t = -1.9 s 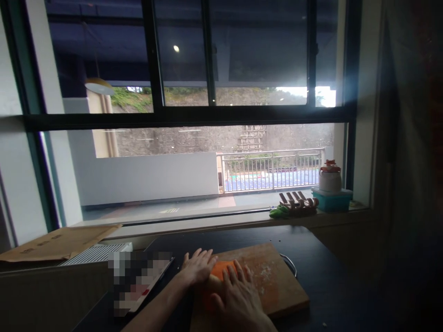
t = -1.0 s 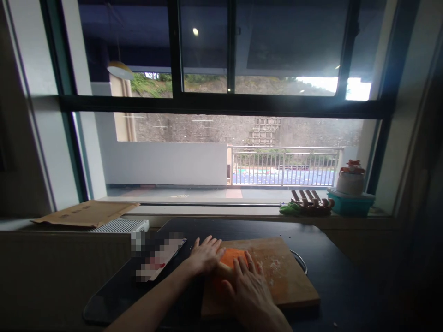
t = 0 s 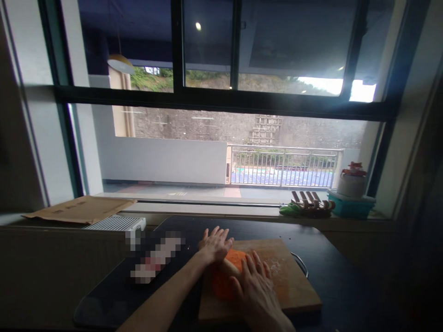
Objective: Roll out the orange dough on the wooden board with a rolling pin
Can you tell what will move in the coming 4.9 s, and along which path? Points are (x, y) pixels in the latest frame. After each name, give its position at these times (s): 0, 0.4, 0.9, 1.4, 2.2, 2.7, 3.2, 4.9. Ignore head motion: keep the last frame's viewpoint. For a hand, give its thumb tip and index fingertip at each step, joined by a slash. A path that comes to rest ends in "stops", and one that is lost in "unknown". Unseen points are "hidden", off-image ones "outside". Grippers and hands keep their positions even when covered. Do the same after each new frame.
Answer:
wooden rolling pin: (231, 267) (236, 269) (244, 257) (241, 265) (244, 258) (245, 255) (239, 263) (240, 248)
left hand: (233, 237)/(229, 230) (233, 239)/(234, 235) (246, 231)/(243, 226) (238, 247)/(238, 239) (242, 240)/(240, 234) (243, 239)/(240, 232) (234, 250)/(235, 245) (232, 241)/(233, 239)
right hand: (233, 278)/(241, 260) (238, 278)/(244, 258) (248, 263)/(255, 249) (245, 269)/(248, 255) (249, 263)/(249, 255) (256, 252)/(250, 255) (250, 277)/(244, 258) (248, 243)/(247, 244)

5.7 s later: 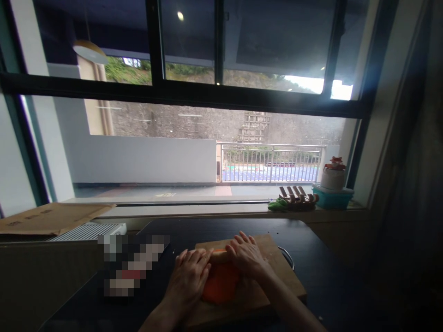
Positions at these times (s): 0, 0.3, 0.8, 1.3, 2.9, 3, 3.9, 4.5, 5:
wooden rolling pin: (219, 256) (224, 272) (219, 270) (219, 281) (208, 275) (209, 284) (204, 276) (206, 275) (211, 252)
left hand: (207, 264)/(214, 251) (206, 290)/(216, 273) (194, 292)/(212, 275) (204, 298)/(211, 282) unknown
right hand: (228, 246)/(228, 246) (236, 274)/(235, 257) (215, 247)/(215, 246) (221, 252)/(222, 244) (206, 243)/(206, 241) (212, 260)/(209, 255) (211, 254)/(209, 254) (212, 251)/(210, 248) (210, 228)/(212, 231)

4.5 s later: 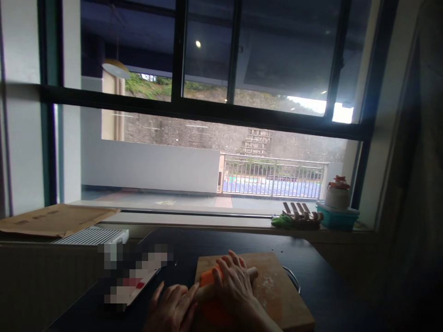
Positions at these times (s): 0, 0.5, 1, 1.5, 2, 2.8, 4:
wooden rolling pin: (209, 291) (214, 266) (213, 268) (215, 269) (217, 260) (221, 260) (224, 277)
left hand: (196, 303)/(200, 286) (202, 252)/(203, 253) (203, 258)/(203, 253) (207, 261)/(206, 258) (211, 253)/(212, 255) (216, 254)/(218, 256) (219, 281)/(221, 264)
right hand: (216, 266)/(214, 262) (215, 240)/(215, 243) (223, 259)/(223, 259) (225, 262)/(226, 260) (224, 248)/(225, 254) (229, 260)/(227, 256) (232, 295)/(237, 269)

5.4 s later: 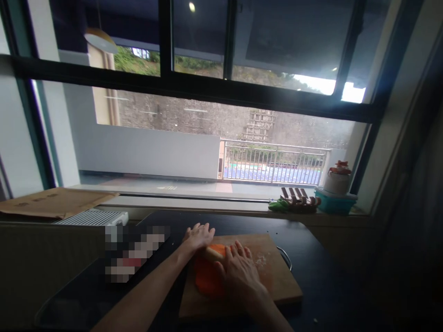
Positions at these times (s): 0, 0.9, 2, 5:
wooden rolling pin: (215, 255) (209, 260) (212, 256) (215, 271)
left hand: (214, 235)/(210, 228) (212, 238)/(210, 232) (206, 243)/(206, 239) unknown
right hand: (219, 262)/(226, 248) (204, 287)/(210, 258) (218, 245)/(219, 243) (229, 272)/(223, 262)

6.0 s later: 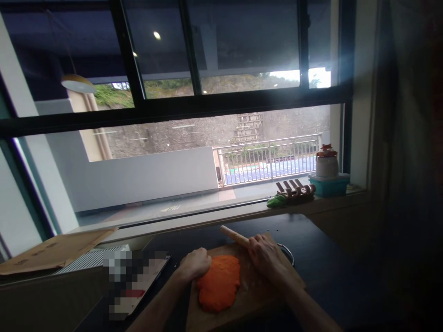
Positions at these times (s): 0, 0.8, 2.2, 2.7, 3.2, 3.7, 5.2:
wooden rolling pin: (251, 245) (251, 247) (234, 260) (236, 254) (239, 250) hidden (232, 262)
orange dough: (219, 281) (221, 270) (219, 282) (214, 281) (213, 278) (215, 291) (224, 291)
left hand: (208, 261)/(208, 266) (218, 247)/(216, 242) (204, 273)/(190, 262) (205, 261)/(201, 256) (199, 277)/(199, 260) (194, 299)/(208, 291) (217, 307)/(226, 300)
right hand: (253, 250)/(250, 251) (253, 249)/(250, 251) (218, 251)/(222, 250) (224, 240)/(226, 245) (230, 250)/(232, 258) unknown

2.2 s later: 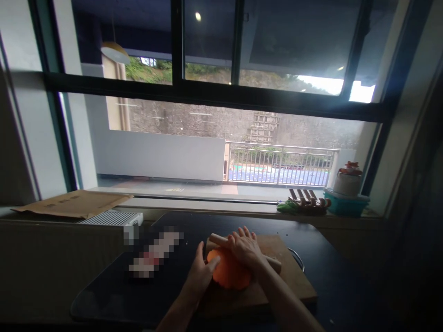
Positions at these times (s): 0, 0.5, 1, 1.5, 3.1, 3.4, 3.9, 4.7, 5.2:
wooden rolling pin: (244, 252) (246, 247) (250, 243) hidden (242, 252) (240, 256) (240, 253) (241, 246) (247, 253)
orange dough: (230, 267) (225, 265) (225, 262) (227, 275) (235, 277) (246, 290) (244, 286) (240, 262) (238, 276)
left hand: (216, 256)/(202, 243) (218, 245)/(212, 240) (212, 259)/(211, 243) (207, 277)/(218, 273) (227, 290)/(234, 285) (245, 318)/(247, 289) (235, 313)/(245, 287) (230, 266)/(243, 256) (241, 297)/(243, 289)
right hand: (231, 239)/(232, 240) (236, 230)/(236, 236) (242, 241)/(242, 249) unknown

